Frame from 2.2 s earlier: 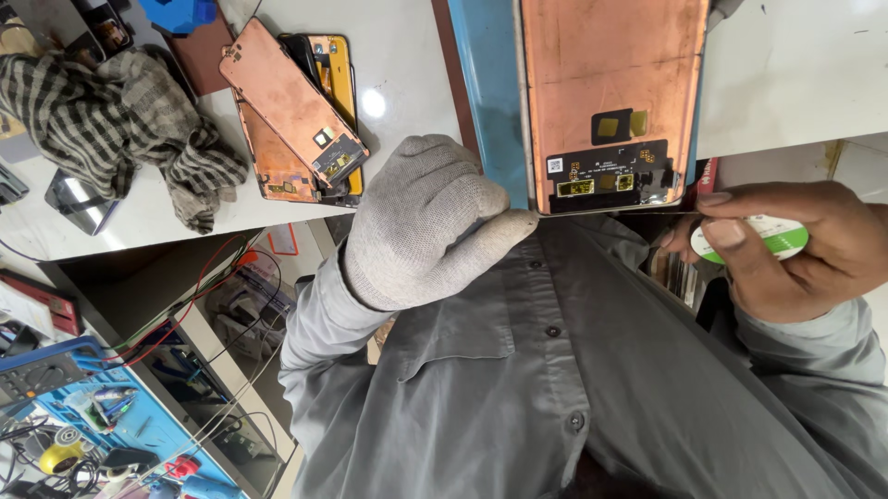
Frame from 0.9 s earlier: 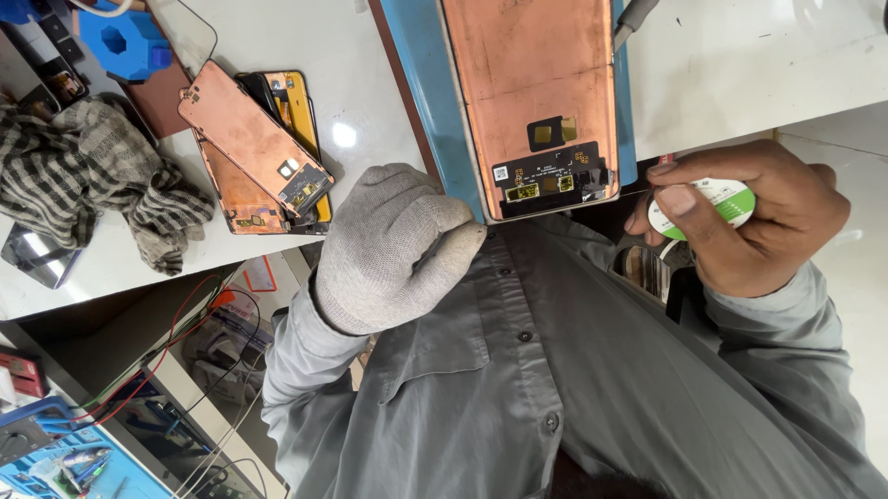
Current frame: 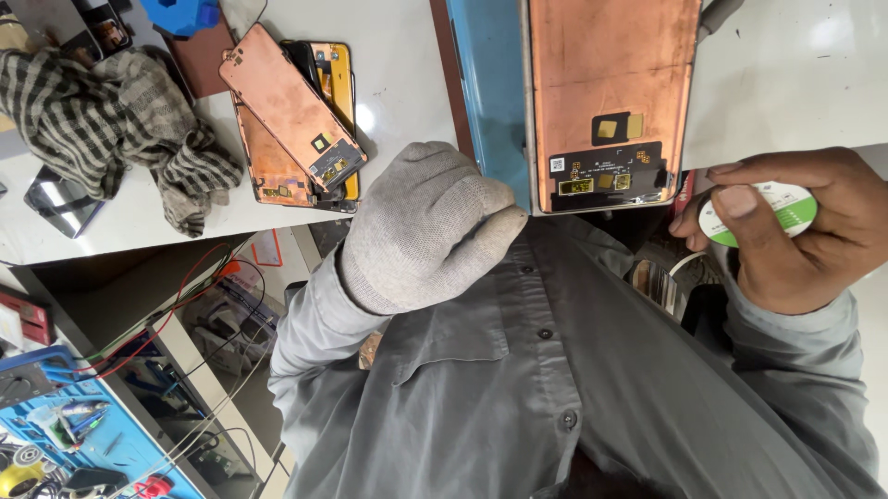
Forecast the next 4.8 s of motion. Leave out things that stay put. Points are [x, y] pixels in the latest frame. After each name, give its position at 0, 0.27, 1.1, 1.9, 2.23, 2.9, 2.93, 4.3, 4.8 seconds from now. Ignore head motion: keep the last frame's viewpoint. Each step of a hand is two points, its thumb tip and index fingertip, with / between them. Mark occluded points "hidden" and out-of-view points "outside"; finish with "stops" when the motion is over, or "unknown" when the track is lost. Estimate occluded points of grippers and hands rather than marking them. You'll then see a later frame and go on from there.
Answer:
green and white wire spool: [758, 213] [757, 211] [748, 216] [729, 214] [746, 208] [756, 204] [757, 204] [741, 233] [767, 219]
left hand: [518, 221]/[502, 211] [517, 213]/[501, 203] [517, 204]/[494, 193] [515, 183]/[488, 181] [514, 196]/[490, 197] [512, 204]/[489, 206] [511, 205]/[487, 206] [496, 224]/[477, 218] [516, 220]/[490, 221]
right hand: [734, 179]/[732, 168] [735, 175]/[731, 166] [724, 186]/[722, 173] [695, 184]/[697, 178] [711, 177]/[713, 171] [727, 173]/[732, 169] [727, 173]/[732, 168] [704, 206]/[708, 190] [733, 185]/[742, 180]

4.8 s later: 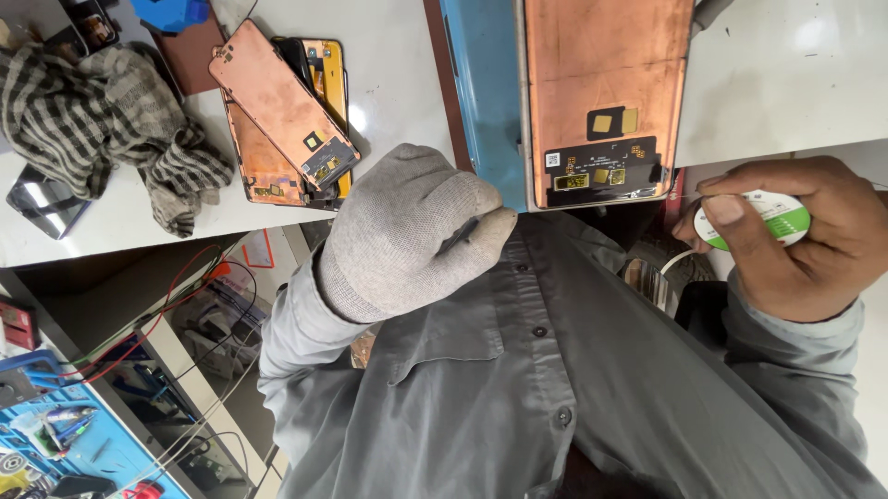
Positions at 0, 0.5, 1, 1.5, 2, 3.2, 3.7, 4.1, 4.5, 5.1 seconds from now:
green and white wire spool: [752, 220] [757, 221] [755, 221] [755, 219] [745, 227] [683, 250] [692, 244] [703, 231] [719, 224] [725, 216]
left hand: [508, 219]/[481, 220] [511, 222]/[485, 220] [511, 220]/[485, 221] [513, 222]/[487, 219] [502, 223]/[476, 219] [490, 201]/[427, 211] [498, 202]/[438, 214] [506, 208]/[445, 221] [516, 216]/[453, 229] [514, 212]/[459, 225]
right hand: [719, 187]/[728, 182] [726, 190]/[730, 184] [724, 190]/[727, 183] [724, 187]/[728, 181] [712, 198]/[721, 190] [639, 234]/[626, 207] [650, 220]/[642, 196] [655, 208]/[653, 181] [673, 189]/[677, 174] [682, 181]/[686, 169]

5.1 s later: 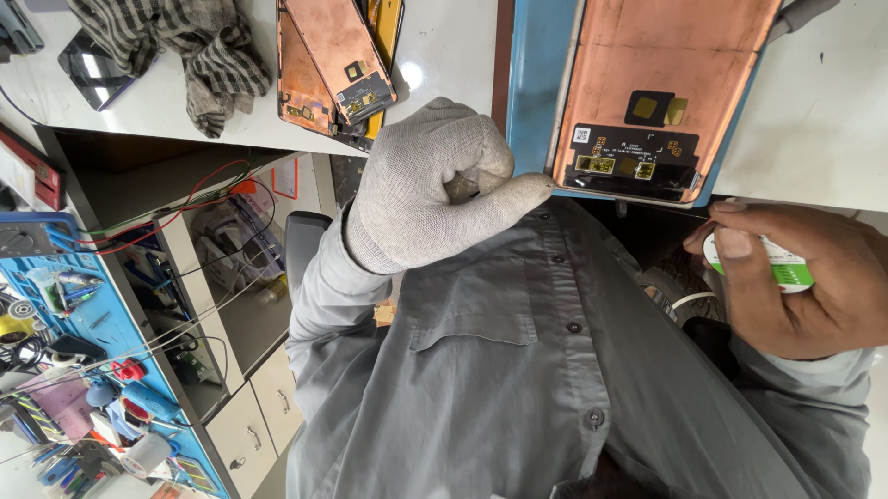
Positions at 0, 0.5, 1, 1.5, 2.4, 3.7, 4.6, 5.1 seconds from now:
green and white wire spool: [760, 262] [763, 263] [766, 257] [767, 259] [791, 252] [796, 258] stops
left hand: [540, 198]/[481, 196] [541, 200]/[485, 199] [543, 200]/[484, 197] [535, 196]/[474, 201] [546, 190]/[493, 195] [555, 181]/[501, 187] [565, 179]/[502, 180] [561, 177]/[501, 175]
right hand: [727, 214]/[735, 203] [729, 216]/[735, 200] [734, 212]/[744, 200] [734, 209]/[743, 199] [762, 202]/[767, 196] [766, 210]/[769, 204] [768, 208]/[760, 205] [770, 206]/[761, 210]

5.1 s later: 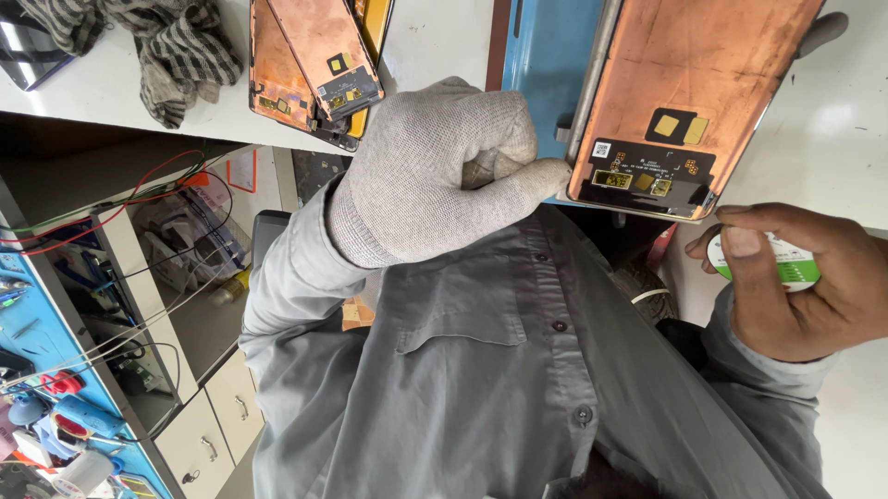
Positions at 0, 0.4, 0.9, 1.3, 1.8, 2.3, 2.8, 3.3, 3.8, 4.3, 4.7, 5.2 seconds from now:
green and white wire spool: [766, 259] [759, 266] [736, 279] [736, 282] [727, 277] [731, 278] [751, 271] [745, 269] [744, 270] [684, 297] hidden hidden
left hand: [559, 180]/[499, 176] [564, 174]/[500, 176] [553, 170]/[493, 174] [556, 167]/[495, 172] [559, 158]/[495, 163] [545, 172]/[484, 177] [557, 190]/[497, 186] [566, 186]/[502, 183] [574, 180]/[504, 180] [550, 156]/[480, 160] [526, 209]/[456, 151] [529, 206]/[459, 158]
right hand: [743, 210]/[733, 213] [734, 229]/[722, 215] [704, 234]/[706, 226] [701, 231]/[707, 232] [693, 235]/[704, 223] [702, 230]/[706, 222] [721, 227]/[725, 225] [716, 223]/[718, 219] [714, 227]/[716, 223] [638, 261]/[644, 247] [606, 283]/[619, 260] [609, 280]/[605, 266]

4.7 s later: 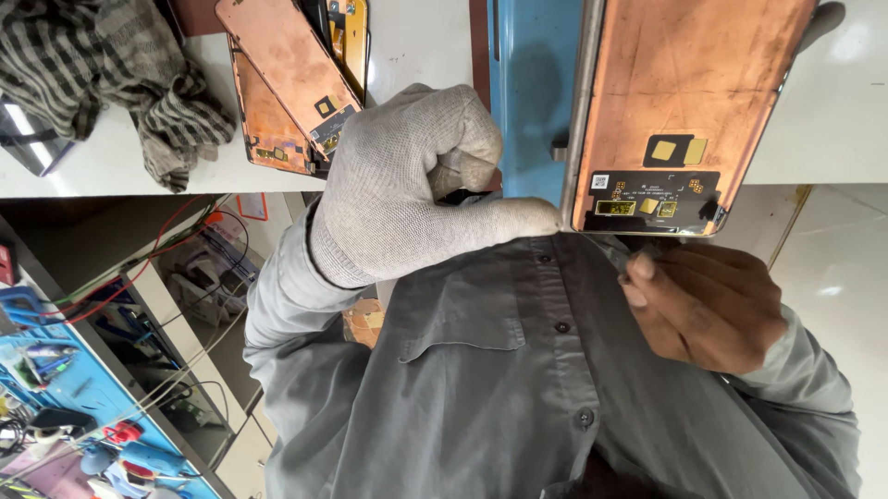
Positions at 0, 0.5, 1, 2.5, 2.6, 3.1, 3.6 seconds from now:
green and white wire spool: hidden hidden hidden [871, 282] [801, 318] [504, 329] [421, 250]
left hand: [538, 233]/[459, 186] [540, 229]/[463, 194] [545, 225]/[468, 188] [399, 174]/[408, 143] [453, 240]/[449, 129] [487, 312]/[498, 288] [408, 253]/[395, 239]
right hand: [629, 280]/[639, 261] [631, 274]/[625, 266] [631, 271]/[618, 261] [817, 266]/[821, 206] [736, 300]/[762, 254] [520, 357]/[523, 337] [660, 290]/[713, 251]

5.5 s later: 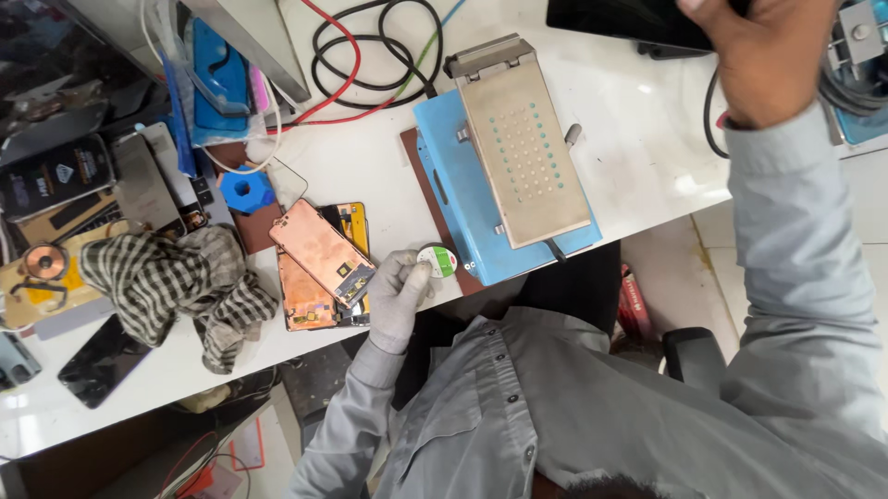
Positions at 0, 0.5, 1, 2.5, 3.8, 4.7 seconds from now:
green and white wire spool: [437, 261] [446, 257] [451, 255] [453, 259] [428, 277] [422, 266]
copper-backed phone display panel: [645, 14] [546, 101] [523, 164] [527, 145] [527, 159] [527, 159]
left hand: [428, 260]/[427, 254] [434, 262]/[434, 259] [437, 261]/[439, 260] [438, 265]/[437, 265] [414, 279]/[415, 275] [413, 263]/[415, 258]
right hand: outside/[701, 0] [605, 159]/[582, 131] [534, 247]/[530, 172] [549, 196]/[524, 117] [568, 255]/[574, 201] [612, 206]/[560, 113]

